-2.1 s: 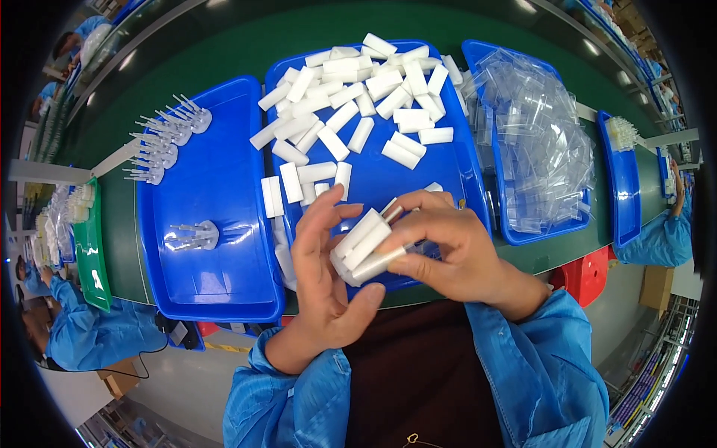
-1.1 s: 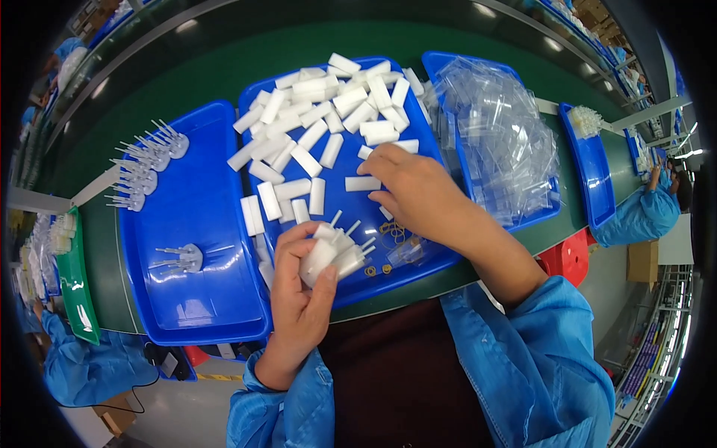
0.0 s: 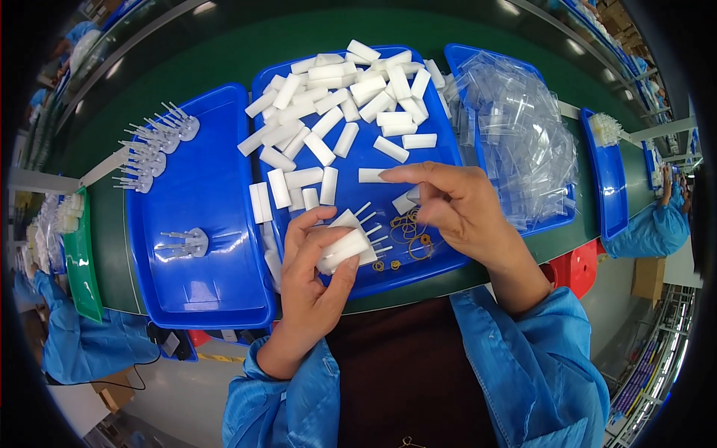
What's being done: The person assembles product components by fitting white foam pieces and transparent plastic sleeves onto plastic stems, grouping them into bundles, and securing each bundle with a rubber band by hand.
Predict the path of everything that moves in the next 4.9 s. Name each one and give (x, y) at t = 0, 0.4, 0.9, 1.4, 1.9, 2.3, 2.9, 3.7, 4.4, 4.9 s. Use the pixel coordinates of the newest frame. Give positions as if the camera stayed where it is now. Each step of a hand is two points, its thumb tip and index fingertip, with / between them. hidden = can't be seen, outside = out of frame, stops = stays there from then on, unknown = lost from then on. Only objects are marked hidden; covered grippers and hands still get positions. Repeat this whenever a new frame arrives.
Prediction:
plastic stem holder with white foam pieces: (347, 243) (346, 238) (352, 235) (351, 230) (353, 230) (355, 231) (351, 231) (354, 238) (355, 238) (372, 232)
clear plastic sleeve: (419, 194) (416, 189) (397, 197) (390, 206) (389, 207) (387, 208) (386, 207) (363, 227) (362, 247) (385, 243)
left hand: (353, 258)/(351, 232) (354, 251)/(345, 230) (366, 249)/(358, 229) (368, 245)/(359, 225) (369, 242)/(360, 224) (368, 240)/(359, 227) (368, 242)/(357, 223) (360, 253)/(350, 216) (354, 269)/(330, 215) (366, 260)/(349, 209)
right hand: (400, 215)/(392, 191) (409, 189)/(397, 165) (395, 198)/(382, 161) (394, 202)/(375, 177) (389, 209)/(374, 176) (389, 208)/(372, 177) (395, 202)/(376, 169) (389, 220)/(394, 197) (368, 249)/(370, 226) (384, 260)/(387, 232)

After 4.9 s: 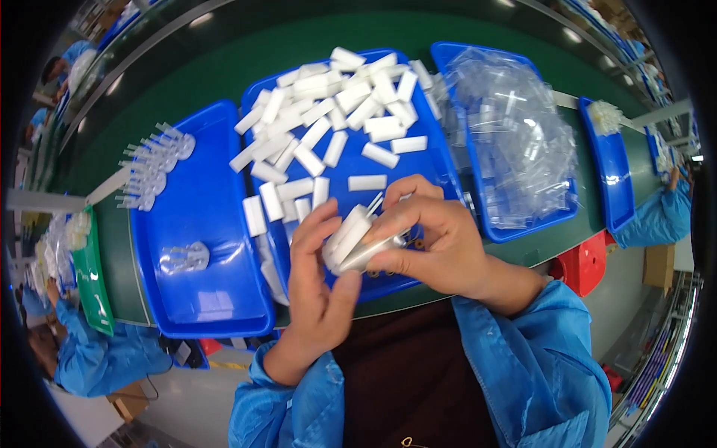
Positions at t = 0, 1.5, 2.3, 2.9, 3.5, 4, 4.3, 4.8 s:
plastic stem holder with white foam pieces: (358, 241) (358, 249) (345, 245) (350, 238) (347, 240) stops
clear plastic sleeve: hidden (437, 197) (400, 194) (384, 214) (370, 223) (376, 217) (376, 224) (382, 225)
left hand: (355, 269)/(335, 220) (364, 264)/(362, 237) (353, 258)/(351, 234) (360, 252)/(354, 229) (354, 245)/(354, 233) (358, 250)/(351, 225) (357, 250)/(352, 226) (358, 251)/(349, 232)
right hand: (372, 268)/(374, 240) (438, 213)/(420, 199) (396, 204)/(384, 162) (386, 212)/(365, 180) (384, 225)/(374, 200) (381, 225)/(373, 193) (380, 233)/(384, 209) (384, 233)/(388, 211)

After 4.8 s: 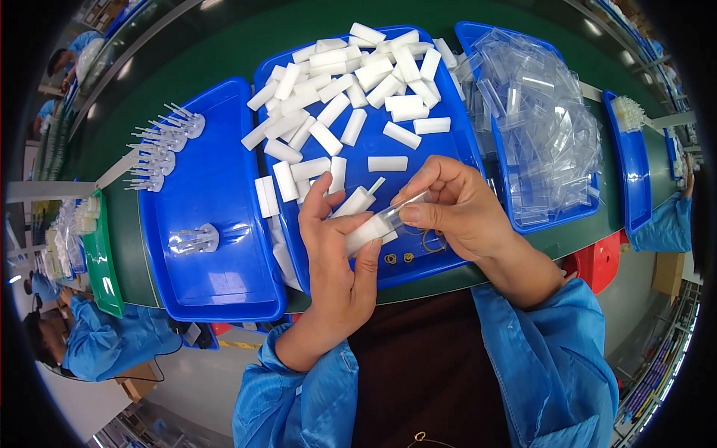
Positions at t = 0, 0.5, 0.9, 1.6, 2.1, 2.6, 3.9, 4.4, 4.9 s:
plastic stem holder with white foam pieces: (362, 222) (359, 224) (357, 221) (355, 229) (366, 230) (365, 252) (362, 241) stops
clear plastic sleeve: (403, 209) (396, 214) (396, 215) (387, 219) (372, 245) (381, 270) hidden hidden hidden
left hand: (377, 236)/(368, 215) (375, 238)/(365, 219) (373, 235)/(363, 217) (363, 246)/(348, 204) (364, 267)/(352, 209) (368, 277)/(369, 241) (370, 251)/(365, 230) (378, 254)/(371, 235) (376, 253)/(369, 234)
right hand: (405, 218)/(411, 195) (408, 213)/(407, 196) (404, 227)/(405, 205) (408, 223)/(399, 196) (390, 254)/(385, 229) (397, 286)/(389, 271) (493, 159)/(486, 138) (517, 132)/(506, 118) (494, 113)/(488, 106)

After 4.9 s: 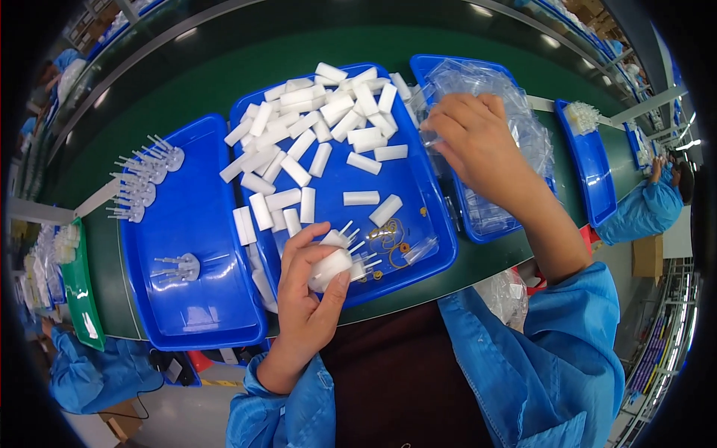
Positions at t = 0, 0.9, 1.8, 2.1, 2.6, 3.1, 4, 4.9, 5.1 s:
plastic stem holder with white foam pieces: (334, 262) (330, 253) (332, 249) (332, 246) (334, 245) (335, 244) (333, 247) (340, 251) (337, 253)
clear plastic sleeve: (431, 139) (381, 207) (369, 217) (364, 221) (365, 223) (365, 223) (351, 242) (347, 267) (345, 268)
left hand: (346, 272)/(339, 256) (344, 265)/(339, 245) (345, 259)/(338, 243) (343, 255)/(336, 238) (342, 252)/(336, 241) (347, 251)/(337, 236) (330, 288)/(314, 220) (356, 277)/(327, 235) (358, 275)/(345, 251)
right hand: (444, 136)/(438, 130) (380, 206)/(374, 189) (372, 220)/(352, 197) (370, 226)/(358, 201) (374, 226)/(363, 209) (373, 226)/(367, 208) (367, 240)/(360, 224) (358, 272)/(361, 251) (371, 272)/(361, 253)

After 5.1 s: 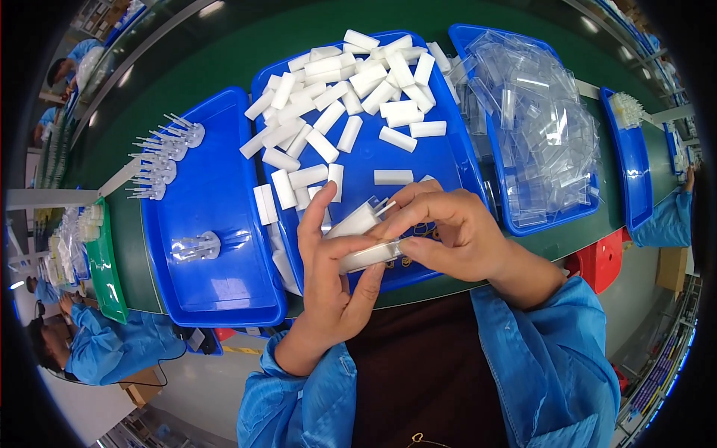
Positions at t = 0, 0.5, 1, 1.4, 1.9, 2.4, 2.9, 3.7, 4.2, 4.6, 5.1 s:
plastic stem holder with white foam pieces: (363, 237) (366, 236) (368, 236) (367, 236) (362, 241) (374, 252) (375, 240) (352, 231) (352, 226) (356, 222) (360, 222)
clear plastic sleeve: hidden hidden hidden hidden hidden hidden hidden (414, 192) (412, 189) (402, 201) (400, 204)
left hand: (385, 261)/(372, 235) (383, 258)/(377, 237) (383, 257)/(377, 236) (382, 256)/(375, 237) (369, 266)/(358, 225) (383, 271)/(378, 238) (383, 260)/(370, 237) (368, 247)/(353, 228) (372, 241)/(356, 222) (377, 239)/(364, 216) (380, 236)/(369, 217)
right hand: (398, 260)/(389, 240) (401, 249)/(393, 235) (400, 240)/(395, 232) (398, 244)/(394, 233) (404, 262)/(396, 260) (406, 282)/(408, 284) (469, 105)/(476, 74) (406, 208)/(390, 176) (405, 200)/(389, 159) (399, 213)/(380, 179) (399, 215)/(390, 183)

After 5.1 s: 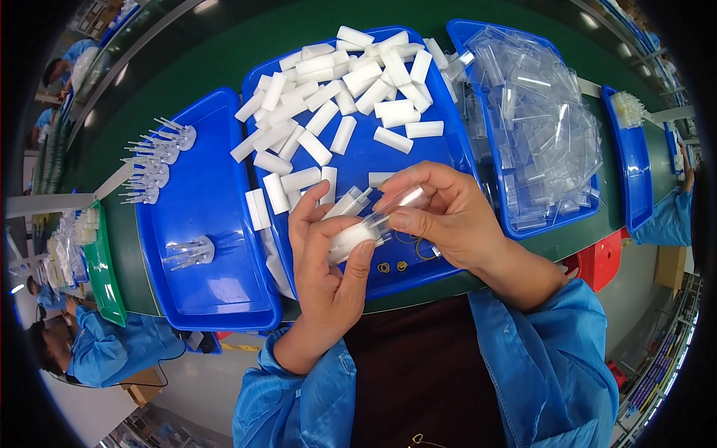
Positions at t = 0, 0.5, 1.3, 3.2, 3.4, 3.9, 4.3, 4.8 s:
plastic stem holder with white foam pieces: (353, 227) (358, 226) (357, 230) (363, 252) (370, 249) (379, 257) (387, 312) (317, 292)
clear plastic sleeve: (394, 209) (386, 218) (393, 211) (373, 265) (384, 270) hidden hidden hidden
left hand: (373, 242)/(363, 222) (363, 236)/(362, 223) (370, 242)/(359, 227) (380, 297)/(300, 240) (376, 296)/(298, 207) (394, 282)/(352, 219) (408, 338)/(395, 241) (340, 322)/(309, 235)
right hand: (393, 222)/(383, 188) (395, 226)/(392, 199) (403, 209)/(391, 190) (394, 264)/(390, 240) (407, 276)/(405, 258) (404, 273)/(405, 248) (403, 336)/(393, 332) (444, 242)/(444, 235)

